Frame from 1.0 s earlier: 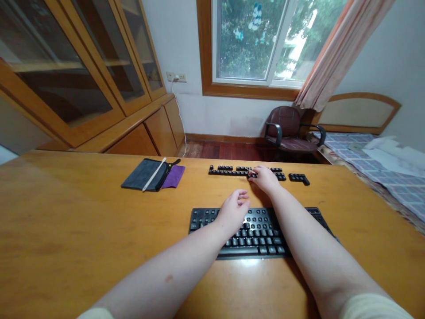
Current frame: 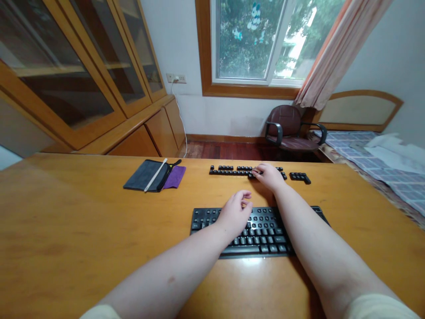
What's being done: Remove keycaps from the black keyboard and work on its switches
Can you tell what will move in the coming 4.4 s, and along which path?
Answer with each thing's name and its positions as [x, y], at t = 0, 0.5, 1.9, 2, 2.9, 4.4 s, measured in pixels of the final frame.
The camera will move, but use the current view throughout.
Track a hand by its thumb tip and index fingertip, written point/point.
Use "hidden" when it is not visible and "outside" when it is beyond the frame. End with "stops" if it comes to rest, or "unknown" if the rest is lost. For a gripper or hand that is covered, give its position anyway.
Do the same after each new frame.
black keyboard: [265, 231] [275, 226] [280, 225] stops
metal keycap puller: [258, 171] [274, 168] [265, 215] [269, 214] [274, 195] [282, 198]
left hand: [249, 203]/[251, 195] [268, 238]/[269, 218] [276, 254]/[273, 226] [276, 254]/[275, 225] [255, 209]/[255, 200] [244, 194]/[244, 183]
right hand: [253, 172]/[253, 174] [269, 168]/[269, 170] [252, 221]/[261, 224] [254, 218]/[262, 224] [263, 192]/[259, 199] [272, 193]/[258, 192]

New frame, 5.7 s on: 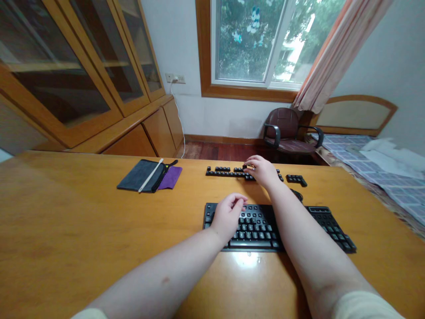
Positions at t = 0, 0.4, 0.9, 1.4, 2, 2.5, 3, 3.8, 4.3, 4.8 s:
metal keycap puller: [250, 167] [246, 176] [246, 175] [247, 174] [253, 170] [269, 192] [255, 195] [257, 218] [263, 210] [275, 199]
black keycap: [244, 167] [242, 180] stops
left hand: [242, 200]/[246, 200] [242, 199]/[246, 200] [242, 200]/[246, 200] [242, 201]/[246, 201] [242, 200]/[245, 200] [238, 196]/[242, 197] [237, 195]/[241, 196] [243, 211]/[250, 205] [247, 213]/[250, 206] [246, 214]/[250, 205]
right hand: [246, 168]/[245, 165] [242, 183]/[241, 178] [242, 180]/[243, 177] [243, 180]/[243, 176] [248, 171]/[248, 173] [263, 186]/[258, 197] [245, 201]/[252, 211] [247, 220]/[255, 225] [251, 210]/[254, 222] [263, 196]/[260, 212]

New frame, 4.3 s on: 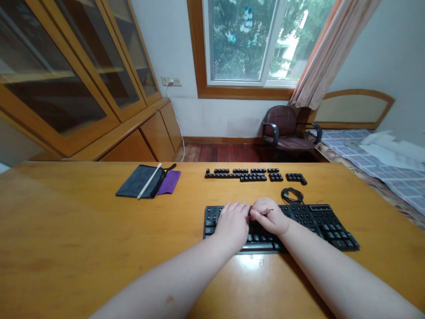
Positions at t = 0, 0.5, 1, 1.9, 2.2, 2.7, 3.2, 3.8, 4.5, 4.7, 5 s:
metal keycap puller: [264, 212] [275, 200] [273, 198] [267, 202] [268, 201] [272, 200] [255, 207] [254, 161] [243, 176] stops
black keycap: hidden hidden [251, 210] [244, 206] [242, 203] [242, 203] [243, 204] [243, 165] [238, 180] stops
left hand: [248, 216]/[251, 207] [247, 216]/[250, 207] [255, 220]/[253, 205] [248, 209]/[250, 203] [244, 204]/[248, 201] [240, 203]/[244, 200] [239, 203]/[243, 198] [250, 220]/[256, 216] [253, 223]/[257, 220] stops
right hand: [252, 212]/[255, 224] [262, 198]/[261, 214] [263, 192]/[259, 207] [258, 201]/[251, 207] [258, 200]/[251, 205] [263, 195]/[258, 207] [244, 211]/[243, 204] [244, 169]/[246, 167] [240, 182]/[242, 180] stops

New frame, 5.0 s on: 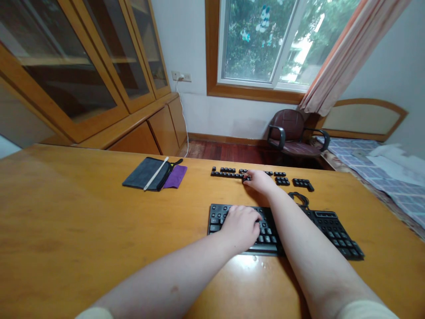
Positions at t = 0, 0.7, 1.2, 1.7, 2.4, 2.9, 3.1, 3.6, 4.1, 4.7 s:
metal keycap puller: [248, 177] [255, 171] [250, 176] [249, 175] [286, 189] [263, 202] [260, 207] [262, 218] [271, 208] [266, 208]
black keycap: hidden hidden hidden hidden hidden hidden hidden hidden [247, 216] [237, 212]
left hand: [259, 225]/[262, 222] [258, 225]/[262, 222] [259, 225]/[262, 222] [259, 225]/[261, 221] [248, 212]/[257, 209] [252, 235]/[248, 209] [250, 234]/[250, 208] [252, 236]/[249, 208] [250, 227]/[252, 211] [241, 215]/[241, 204]
right hand: [245, 183]/[246, 180] [250, 176]/[251, 175] [246, 183]/[250, 181] [245, 182]/[250, 181] [289, 180]/[271, 192] [254, 204]/[252, 213] [248, 214]/[248, 220] [249, 218]/[251, 223] [256, 210]/[253, 215] [249, 210]/[247, 208]

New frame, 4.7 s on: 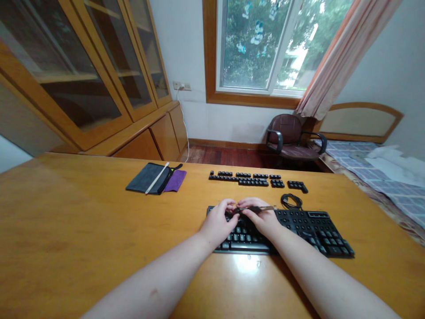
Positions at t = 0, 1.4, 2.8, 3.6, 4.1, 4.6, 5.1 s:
metal keycap puller: [259, 208] [256, 207] [257, 214] [263, 207] [249, 209] [249, 209] [257, 205]
black keycap: [232, 213] [232, 212] [230, 209] [231, 207] [234, 207] [235, 208] [234, 184]
left hand: [236, 215]/[236, 205] [236, 214]/[238, 210] [233, 209]/[235, 206] [230, 207]/[234, 202] [234, 210]/[237, 205] [233, 212]/[235, 205] [232, 187]/[233, 184]
right hand: [243, 210]/[241, 209] [240, 212]/[237, 210] [240, 217]/[236, 213] [256, 203]/[245, 207] [242, 210]/[238, 206] [240, 211]/[239, 207] [248, 204]/[246, 205]

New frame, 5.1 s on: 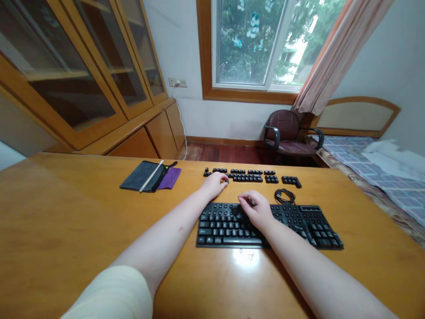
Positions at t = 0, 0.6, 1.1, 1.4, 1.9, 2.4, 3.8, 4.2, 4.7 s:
metal keycap puller: [249, 201] [248, 202] [247, 202] [247, 202] [247, 202] [247, 203] [266, 181] stops
left hand: [226, 184]/[228, 181] [227, 184]/[228, 178] [230, 181]/[230, 182] [229, 180]/[230, 178] [230, 181]/[230, 178] [230, 180]/[230, 177] [227, 206]/[229, 205] stops
right hand: [240, 200]/[239, 201] [239, 200]/[237, 203] [239, 201]/[237, 203] [239, 201]/[237, 203] [239, 201]/[237, 203] [238, 201]/[237, 203] [271, 185]/[272, 188] [269, 185]/[270, 185] [267, 185]/[268, 183]

